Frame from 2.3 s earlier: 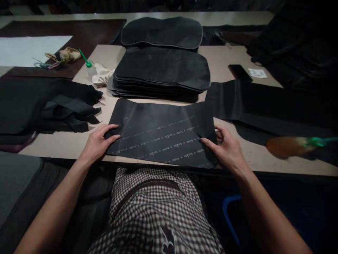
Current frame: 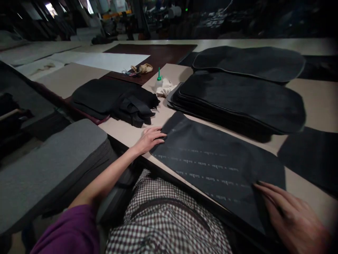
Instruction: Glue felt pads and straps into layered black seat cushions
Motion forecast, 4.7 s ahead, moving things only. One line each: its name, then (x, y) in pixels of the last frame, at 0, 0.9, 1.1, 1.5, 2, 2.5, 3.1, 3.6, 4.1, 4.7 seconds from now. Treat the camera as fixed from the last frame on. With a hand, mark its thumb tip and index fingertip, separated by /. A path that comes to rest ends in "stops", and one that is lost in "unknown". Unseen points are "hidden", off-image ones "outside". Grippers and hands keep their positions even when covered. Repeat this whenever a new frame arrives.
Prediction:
black lining sheet with printed lettering: (215, 168) (219, 163) (221, 163) (214, 160) (215, 161) (211, 161) (215, 158) (218, 161) (215, 159) (219, 162)
left hand: (164, 141)/(166, 135) (202, 165)/(201, 143) (190, 160)/(188, 139) (181, 155)/(181, 139) (180, 147)/(183, 134) (187, 154)/(191, 141) (186, 153)/(191, 141) (186, 153)/(194, 141) (187, 154)/(200, 142) (193, 156)/(195, 139)
right hand: (264, 201)/(255, 187) (267, 203)/(258, 188) (268, 202)/(258, 187) (309, 220)/(292, 205) (308, 219)/(289, 196) (293, 216)/(294, 206) (309, 236)/(317, 233) (321, 230)/(327, 224) (293, 171)/(294, 172) (279, 168)/(282, 158)

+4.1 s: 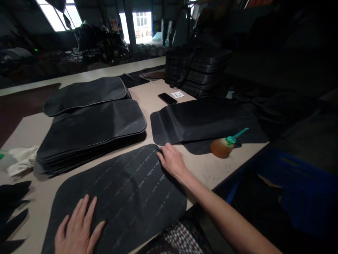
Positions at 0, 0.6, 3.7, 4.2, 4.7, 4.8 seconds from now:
black lining sheet with printed lettering: (120, 199) (124, 200) (113, 196) stops
left hand: (98, 224)/(97, 200) (102, 222)/(94, 198) outside unknown
right hand: (159, 153)/(161, 152) (152, 161)/(151, 151) unknown

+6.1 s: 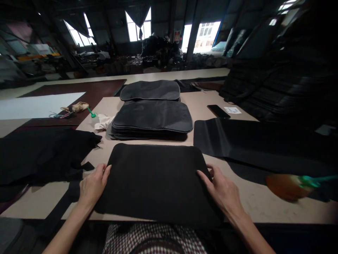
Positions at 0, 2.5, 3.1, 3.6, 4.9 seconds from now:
amber glue bottle with green nozzle: (288, 187) (140, 164) (119, 180) (123, 162) (222, 159)
left hand: (109, 168)/(105, 169) (149, 202)/(146, 177) (148, 198)/(145, 174) (147, 200)/(145, 174) (149, 195)/(151, 175)
right hand: (200, 170)/(205, 168) (133, 164)/(134, 158) (110, 190)/(108, 172) (117, 168)/(114, 156) (217, 163)/(224, 152)

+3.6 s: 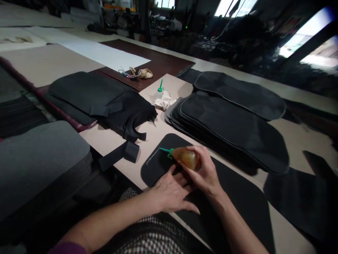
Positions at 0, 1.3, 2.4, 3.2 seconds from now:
amber glue bottle with green nozzle: (186, 157) outside outside (192, 217)
left hand: (201, 215)/(200, 184) (196, 206)/(204, 188) (195, 204)/(202, 186) (135, 149)/(159, 140)
right hand: (182, 162)/(187, 149) outside outside (184, 216)/(196, 202)

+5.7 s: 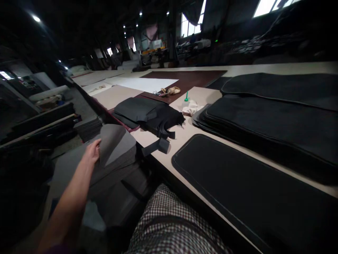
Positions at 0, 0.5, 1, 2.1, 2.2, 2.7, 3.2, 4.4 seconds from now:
grey felt pad: (110, 141) (87, 101) (135, 159) (221, 213) (232, 221) (234, 205) (249, 177) (244, 186)
left hand: (103, 137)/(103, 144) (93, 128)/(94, 132) (121, 158)/(122, 152) (158, 158)/(147, 140) (164, 162)/(156, 147) (172, 164)/(170, 160) (195, 150)/(190, 139) (199, 151)/(194, 145)

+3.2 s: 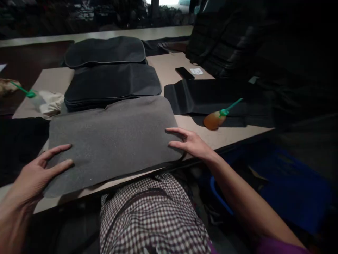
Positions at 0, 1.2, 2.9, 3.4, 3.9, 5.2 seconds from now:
grey felt pad: (116, 145) (119, 151) (132, 147) (134, 145) (134, 146) (131, 144)
left hand: (75, 156)/(69, 145) (84, 151)/(81, 146) (86, 162)/(84, 152) (97, 179)/(92, 155) (102, 169)/(97, 149) (119, 158)/(120, 141)
right hand: (170, 143)/(166, 130) (175, 147)/(172, 136) unknown

